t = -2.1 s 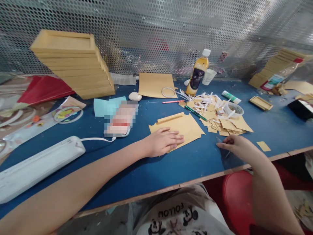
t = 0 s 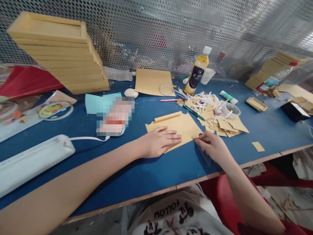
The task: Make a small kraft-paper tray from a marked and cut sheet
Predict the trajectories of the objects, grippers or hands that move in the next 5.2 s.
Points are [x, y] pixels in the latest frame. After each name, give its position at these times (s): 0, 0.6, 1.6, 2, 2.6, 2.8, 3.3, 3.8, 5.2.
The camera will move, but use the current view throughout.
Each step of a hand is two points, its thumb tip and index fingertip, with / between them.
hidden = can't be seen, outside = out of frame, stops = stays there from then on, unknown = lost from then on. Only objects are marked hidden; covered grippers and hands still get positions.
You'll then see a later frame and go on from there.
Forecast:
clear plastic set square: [204, 154] [212, 145] hidden hidden hidden hidden hidden hidden [179, 171]
left hand: [170, 145]/[183, 143] [172, 144]/[178, 133] [178, 155]/[174, 155] [177, 147]/[171, 151] [174, 144]/[166, 148] [173, 145]/[166, 149] [174, 146]/[174, 142] [174, 147]/[184, 143] [172, 146]/[182, 144]
right hand: [194, 139]/[201, 142] [207, 130]/[209, 131] [193, 150]/[189, 151] [189, 145]/[190, 145] [186, 142]/[189, 142] [185, 142]/[188, 142] [189, 140]/[191, 139] [188, 141]/[191, 139] [173, 155]/[174, 156]

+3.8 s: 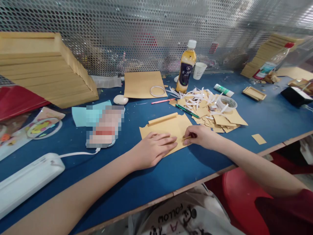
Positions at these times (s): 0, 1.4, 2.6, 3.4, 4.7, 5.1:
clear plastic set square: hidden [172, 179] [187, 171] [194, 161] [211, 136] [211, 136]
left hand: [168, 151]/[179, 146] [166, 151]/[176, 147] [164, 152]/[178, 146] [164, 152]/[178, 146] [170, 154]/[168, 152] [176, 164]/[171, 164]
right hand: [183, 143]/[186, 140] [166, 160]/[168, 161] [179, 152]/[183, 154] [187, 145]/[192, 148] [183, 147]/[184, 145] [189, 156]/[185, 157]

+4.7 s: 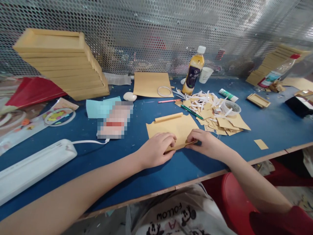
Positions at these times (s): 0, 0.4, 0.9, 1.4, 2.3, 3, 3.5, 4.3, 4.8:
clear plastic set square: [215, 136] [215, 136] [215, 136] [215, 136] [215, 136] [215, 136] [214, 141] [195, 164] [177, 176]
left hand: [174, 150]/[172, 147] [180, 160]/[174, 160] [177, 150]/[171, 155] [176, 149]/[167, 153] [176, 151]/[168, 154] [173, 151]/[180, 150] [168, 151]/[181, 150] [168, 152]/[180, 151] [169, 152]/[173, 152]
right hand: [187, 145]/[188, 143] [192, 153]/[188, 154] [187, 146]/[189, 147] [185, 145]/[188, 145] [188, 142]/[192, 143] [189, 143]/[191, 142] [205, 134]/[211, 133] [188, 153]/[189, 148] [171, 159]/[173, 162]

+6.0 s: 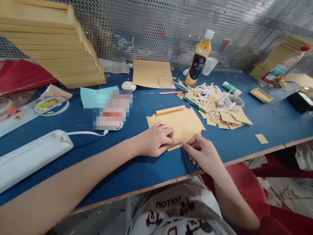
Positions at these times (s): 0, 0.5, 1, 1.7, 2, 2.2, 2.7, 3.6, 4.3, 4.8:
clear plastic set square: [191, 163] [197, 161] [212, 153] [225, 133] stops
left hand: [170, 145]/[182, 145] [172, 145]/[180, 146] [171, 145]/[181, 146] [180, 147]/[174, 144] [179, 148]/[175, 149] [182, 154]/[177, 152] [179, 149]/[174, 153] [173, 148]/[168, 153] [173, 149]/[168, 150] [174, 152]/[187, 151]
right hand: [184, 143]/[189, 147] [186, 143]/[192, 147] [202, 137]/[208, 141] [195, 137]/[190, 134] [195, 143]/[193, 146] [194, 149]/[193, 150] [192, 146]/[192, 148] [192, 143]/[191, 146] [192, 142]/[190, 146] [192, 143]/[195, 144]

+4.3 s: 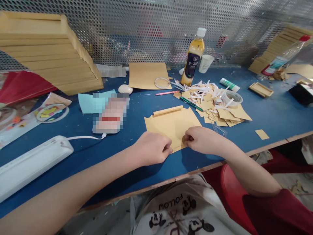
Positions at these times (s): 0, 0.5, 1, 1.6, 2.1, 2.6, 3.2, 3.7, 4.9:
clear plastic set square: [220, 131] [220, 131] [220, 131] [220, 131] [220, 131] [220, 133] [216, 147] [180, 172] [210, 150]
left hand: [170, 149]/[165, 150] [172, 152]/[184, 150] [171, 151]/[185, 148] [171, 151]/[186, 148] [173, 151]/[183, 149] [173, 152]/[183, 149] [171, 149]/[182, 143] stops
right hand: [189, 141]/[188, 145] [189, 142]/[192, 143] [191, 139]/[192, 142] [193, 138]/[196, 140] [195, 139]/[200, 140] [214, 123]/[218, 124] [209, 136]/[211, 132] [173, 155]/[176, 157] [202, 136]/[207, 138]

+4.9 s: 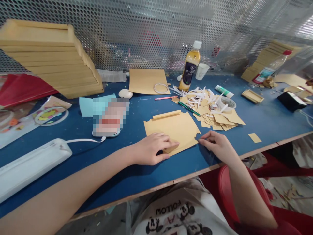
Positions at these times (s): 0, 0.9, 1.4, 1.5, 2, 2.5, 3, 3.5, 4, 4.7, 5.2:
notched kraft-paper sheet with folded edge: [172, 132] [172, 132] [172, 132] [172, 132] [173, 133] [168, 126] [169, 125] [168, 125] [166, 124] stops
clear plastic set square: [206, 153] [174, 170] [202, 158] [208, 156] [209, 119] [211, 122] [215, 125] [219, 130] stops
left hand: [170, 156]/[180, 146] [166, 151]/[179, 144] [172, 159]/[176, 146] [172, 158]/[172, 149] [175, 155]/[170, 154] [170, 142]/[170, 144] [169, 138]/[175, 137] [171, 142]/[171, 137] [170, 139]/[170, 131] [169, 142]/[171, 138] [169, 141]/[170, 136]
right hand: [199, 139]/[204, 141] [168, 157]/[171, 160] [193, 143]/[199, 146] [198, 142]/[203, 144] [207, 120]/[206, 122] [183, 137]/[181, 140] [181, 137]/[175, 135] [180, 136]/[174, 135] [182, 133]/[175, 134] [180, 135]/[174, 135] [179, 136]/[174, 134]

